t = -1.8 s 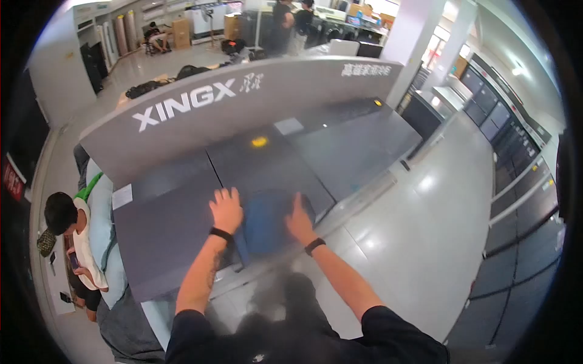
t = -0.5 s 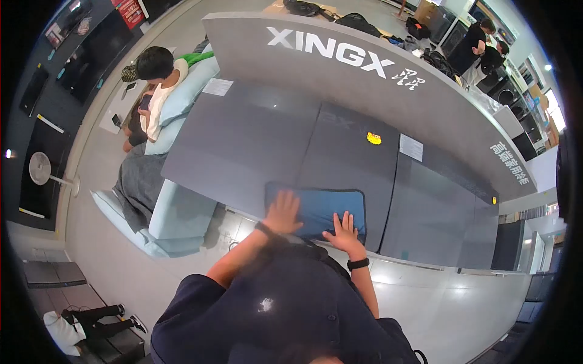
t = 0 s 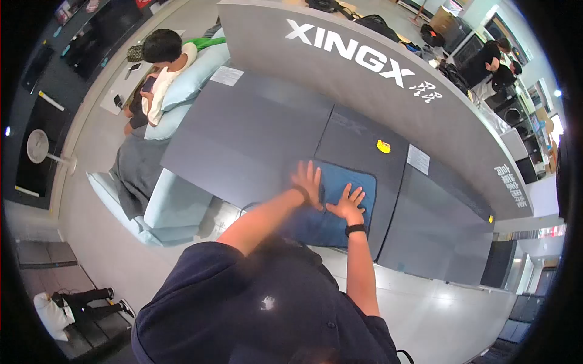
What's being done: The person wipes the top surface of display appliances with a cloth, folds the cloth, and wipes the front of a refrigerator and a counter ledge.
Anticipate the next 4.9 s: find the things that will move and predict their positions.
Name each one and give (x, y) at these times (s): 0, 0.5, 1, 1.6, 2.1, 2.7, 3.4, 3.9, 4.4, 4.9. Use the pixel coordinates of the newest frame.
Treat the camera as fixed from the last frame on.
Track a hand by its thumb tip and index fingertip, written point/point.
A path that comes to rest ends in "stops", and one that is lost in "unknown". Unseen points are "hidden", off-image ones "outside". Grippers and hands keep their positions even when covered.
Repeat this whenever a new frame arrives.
blue cloth with dark trim: (330, 204) (321, 221) (333, 207) (342, 205) (329, 227) (338, 211) (349, 180) (328, 210) (315, 219) (325, 166)
left hand: (320, 209)/(317, 169) (307, 228)/(308, 199) (327, 218)/(331, 176) (328, 200)/(330, 177) (310, 231)/(309, 210) (327, 207)/(325, 178) (345, 181)/(337, 148) unknown
right hand: (325, 207)/(351, 185) (321, 240)/(343, 219) (334, 228)/(354, 197) (346, 222)/(367, 201) (334, 241)/(352, 226) (340, 223)/(365, 202) (350, 192)/(377, 170) (335, 222)/(355, 208) (315, 237)/(342, 219) (324, 172)/(350, 157)

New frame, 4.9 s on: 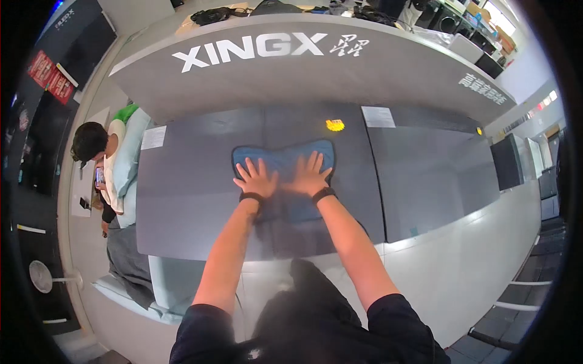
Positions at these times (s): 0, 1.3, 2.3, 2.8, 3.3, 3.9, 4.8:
blue cloth with dark trim: (283, 178) (271, 128) (285, 239) (281, 228) (275, 203) (270, 151) (265, 125)
right hand: (285, 185)/(305, 155) (274, 132)/(286, 109) (295, 252)/(308, 229) (280, 244)/(303, 212) (272, 209)/(297, 182) (268, 155)/(282, 137) (261, 128)/(271, 110)

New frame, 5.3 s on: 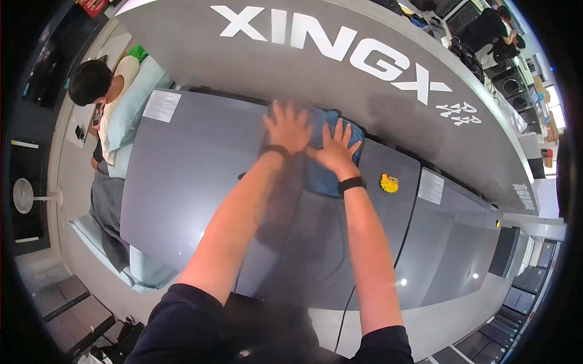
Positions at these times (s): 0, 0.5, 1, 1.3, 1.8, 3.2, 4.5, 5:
blue cloth with dark trim: (314, 150) (313, 150) (296, 194) (279, 243) (277, 280) (313, 173) (298, 215) (268, 292)
left hand: (308, 127)/(304, 109) (307, 129)/(305, 111) (287, 191)/(287, 166) (268, 249)/(264, 220) (260, 287)/(253, 260) (307, 175)/(303, 139) (294, 215)/(295, 190) (248, 301)/(251, 285)
right hand: (307, 152)/(328, 123) (307, 151)/(326, 127) (293, 205)/(310, 183) (285, 261)/(299, 240) (285, 295)/(307, 277) (309, 190)/(341, 154) (301, 224)/(312, 205) (276, 306)/(290, 291)

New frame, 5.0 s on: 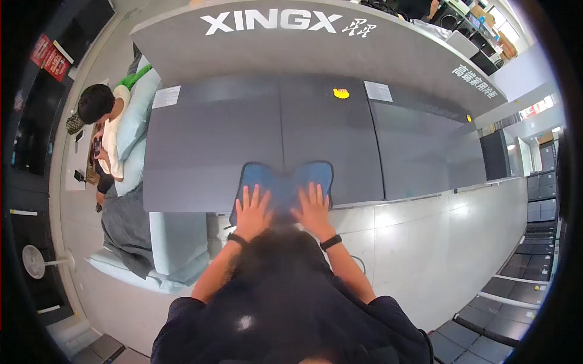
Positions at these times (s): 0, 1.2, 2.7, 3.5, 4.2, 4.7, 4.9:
blue cloth with dark trim: (283, 196) (284, 140) (284, 87) (279, 123) (278, 92) stops
left hand: (269, 214)/(267, 192) (276, 133)/(260, 121) (280, 80)/(266, 71) (272, 125)/(275, 112) (273, 83)/(262, 74) (272, 76)/(260, 70) (269, 81)/(256, 72)
right hand: (295, 210)/(301, 189) (292, 131)/(305, 119) (289, 77)/(301, 69) (281, 121)/(285, 110) (282, 85)/(295, 78) (282, 77)/(295, 71) (279, 81)/(290, 72)

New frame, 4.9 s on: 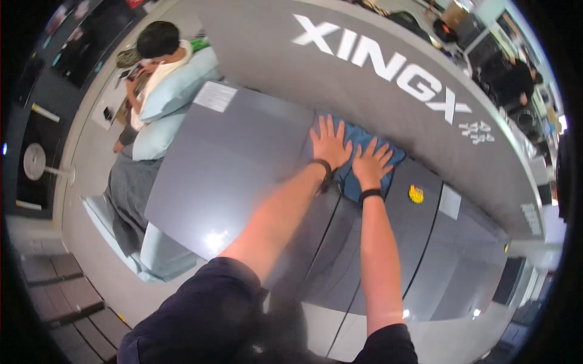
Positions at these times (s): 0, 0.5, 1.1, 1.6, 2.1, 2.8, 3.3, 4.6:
blue cloth with dark trim: (353, 159) (319, 222) (300, 275) (320, 250) (344, 192) (354, 163) (327, 208) (318, 231)
left hand: (347, 141)/(336, 120) (315, 222)/(309, 195) (285, 279)/(289, 261) (321, 241)/(322, 225) (339, 183)/(334, 171) (345, 148)/(337, 133) (320, 211)/(317, 191) (303, 225)/(307, 195)
right hand: (358, 146)/(376, 140) (323, 223)/(342, 210) (309, 295)/(322, 281) (323, 242)/(332, 233) (352, 189)/(361, 188) (368, 154)/(377, 137) (337, 211)/(347, 199) (332, 235)/(350, 211)

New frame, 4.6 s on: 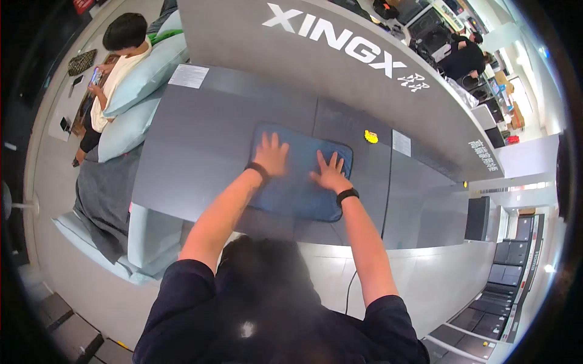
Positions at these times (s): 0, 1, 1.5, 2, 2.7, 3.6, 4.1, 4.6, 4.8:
blue cloth with dark trim: (299, 175) (311, 167) (310, 206) (272, 171) (271, 132) (283, 193) (268, 163) (265, 153) (269, 163)
left hand: (286, 171)/(284, 145) (279, 185)/(273, 160) (267, 206)/(259, 187) (249, 129)/(240, 114) (257, 95)/(251, 78) (263, 168)/(253, 148) (257, 116)/(248, 99) (249, 118)/(247, 104) (245, 133)/(243, 117)
right hand: (311, 175)/(321, 155) (335, 199)/(336, 190) (341, 236)/(347, 224) (289, 237)/(288, 220) (281, 209)/(281, 190) (293, 262)/(290, 243) (284, 247)/(281, 226) (285, 243)/(285, 223) (283, 234)/(283, 214)

